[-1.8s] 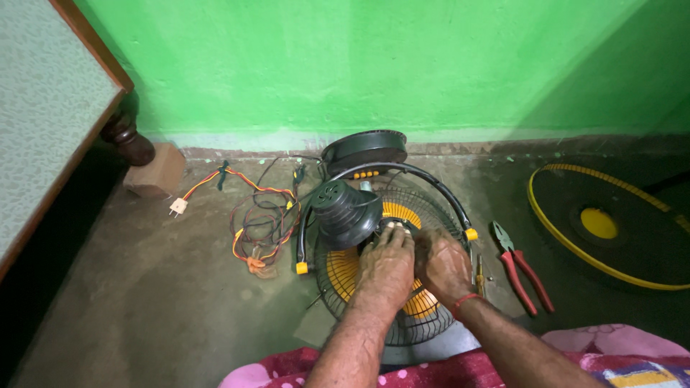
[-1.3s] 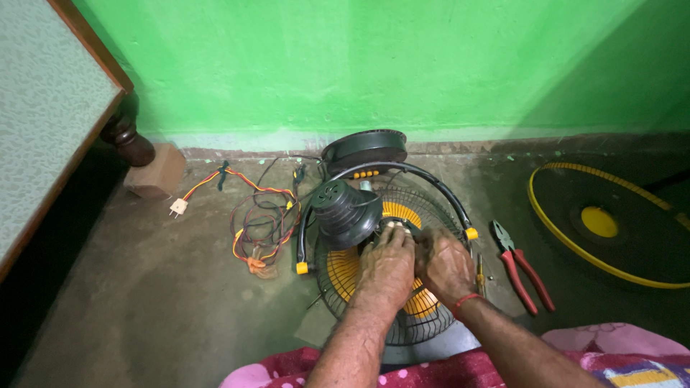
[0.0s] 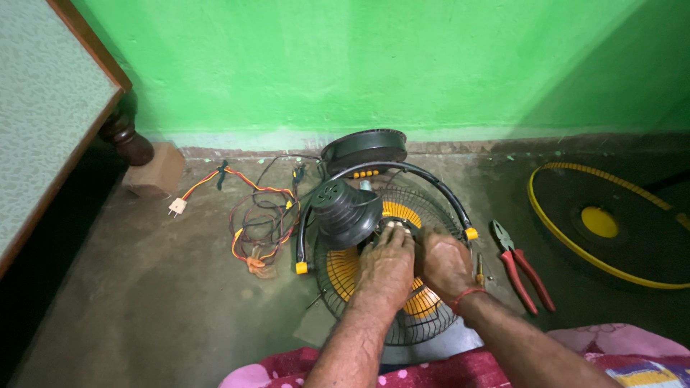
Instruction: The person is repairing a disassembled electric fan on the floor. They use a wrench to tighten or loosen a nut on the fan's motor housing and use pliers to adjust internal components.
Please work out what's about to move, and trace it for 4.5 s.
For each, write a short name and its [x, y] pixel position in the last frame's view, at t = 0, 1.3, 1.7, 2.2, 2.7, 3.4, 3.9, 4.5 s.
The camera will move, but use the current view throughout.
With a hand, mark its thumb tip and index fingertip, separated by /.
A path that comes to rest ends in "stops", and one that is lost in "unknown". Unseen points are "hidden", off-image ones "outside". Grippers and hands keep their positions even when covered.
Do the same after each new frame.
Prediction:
left hand: [399, 264]/[407, 235] [401, 261]/[407, 237] [399, 264]/[407, 236] [401, 262]/[407, 233] [401, 263]/[407, 234] [401, 259]/[406, 230] [400, 265]/[407, 235] [418, 269]/[412, 243]

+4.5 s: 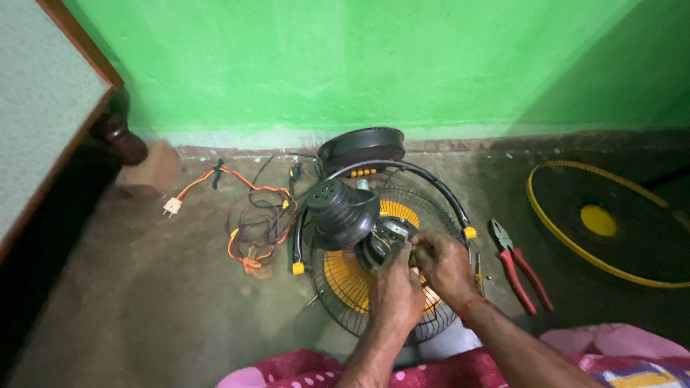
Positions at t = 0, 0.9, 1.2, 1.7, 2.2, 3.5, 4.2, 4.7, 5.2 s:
left hand: [415, 269]/[409, 242] [412, 267]/[411, 245] [410, 272]/[407, 247] [411, 268]/[409, 247] [411, 268]/[409, 248] [412, 273]/[402, 241] [399, 290]/[398, 253] [390, 285]/[400, 241] [394, 279]/[401, 250]

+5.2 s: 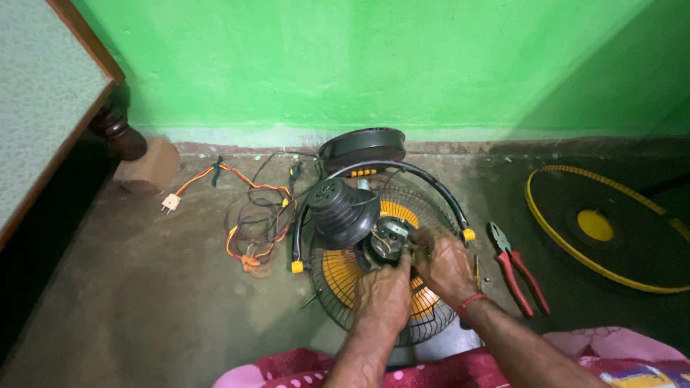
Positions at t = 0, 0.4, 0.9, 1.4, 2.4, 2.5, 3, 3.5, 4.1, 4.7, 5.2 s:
left hand: [395, 281]/[403, 252] [401, 275]/[403, 246] [402, 270]/[404, 246] [403, 272]/[403, 248] [402, 278]/[402, 249] [403, 274]/[401, 248] [402, 279]/[402, 267] [404, 272]/[403, 251] [403, 279]/[403, 278] [404, 272]/[402, 252] [403, 275]/[402, 259]
right hand: [420, 246]/[417, 237] [416, 246]/[418, 239] [419, 248]/[415, 242] [424, 250]/[422, 240] [416, 257]/[418, 243] [418, 258]/[416, 244] [418, 264]/[418, 246] [419, 268]/[417, 244] stops

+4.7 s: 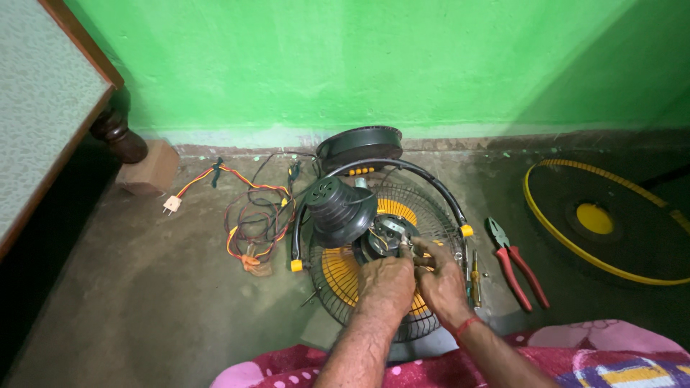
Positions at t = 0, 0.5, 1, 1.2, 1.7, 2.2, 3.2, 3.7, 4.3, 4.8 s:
left hand: [402, 270]/[401, 250] [402, 272]/[401, 257] [400, 272]/[400, 247] [400, 269]/[401, 247] [401, 267]/[401, 246] [397, 275]/[400, 245] [461, 310]/[469, 281] [464, 315]/[472, 285] [446, 325]/[461, 295] [447, 329]/[457, 299]
right hand: [418, 268]/[415, 239] [417, 269]/[413, 241] [416, 251]/[417, 240] [412, 249]/[415, 240] [412, 249]/[410, 242] [438, 245]/[438, 238] [487, 276]/[486, 266] [498, 275]/[497, 267] [516, 257]/[512, 253] [514, 251]/[510, 248]

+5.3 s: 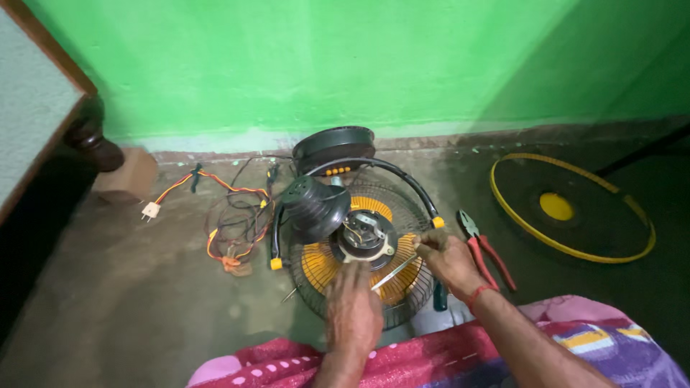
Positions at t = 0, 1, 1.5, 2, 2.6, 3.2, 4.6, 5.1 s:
silver ring wrench: [394, 273] [394, 273] [394, 273] [394, 273] [394, 273] [380, 282] [398, 267] [399, 264]
left hand: [371, 289]/[359, 257] [342, 291]/[289, 288] [336, 288]/[289, 285] [329, 285]/[285, 278] [333, 286]/[309, 271] [331, 293]/[330, 287] [356, 286]/[358, 282] [360, 288]/[361, 282]
right hand: [418, 245]/[417, 241] [439, 266]/[438, 245] [442, 270]/[436, 253] [442, 280]/[437, 274] [439, 282]/[434, 281] [430, 278]/[427, 266] [433, 264]/[435, 251] [429, 258]/[421, 255]

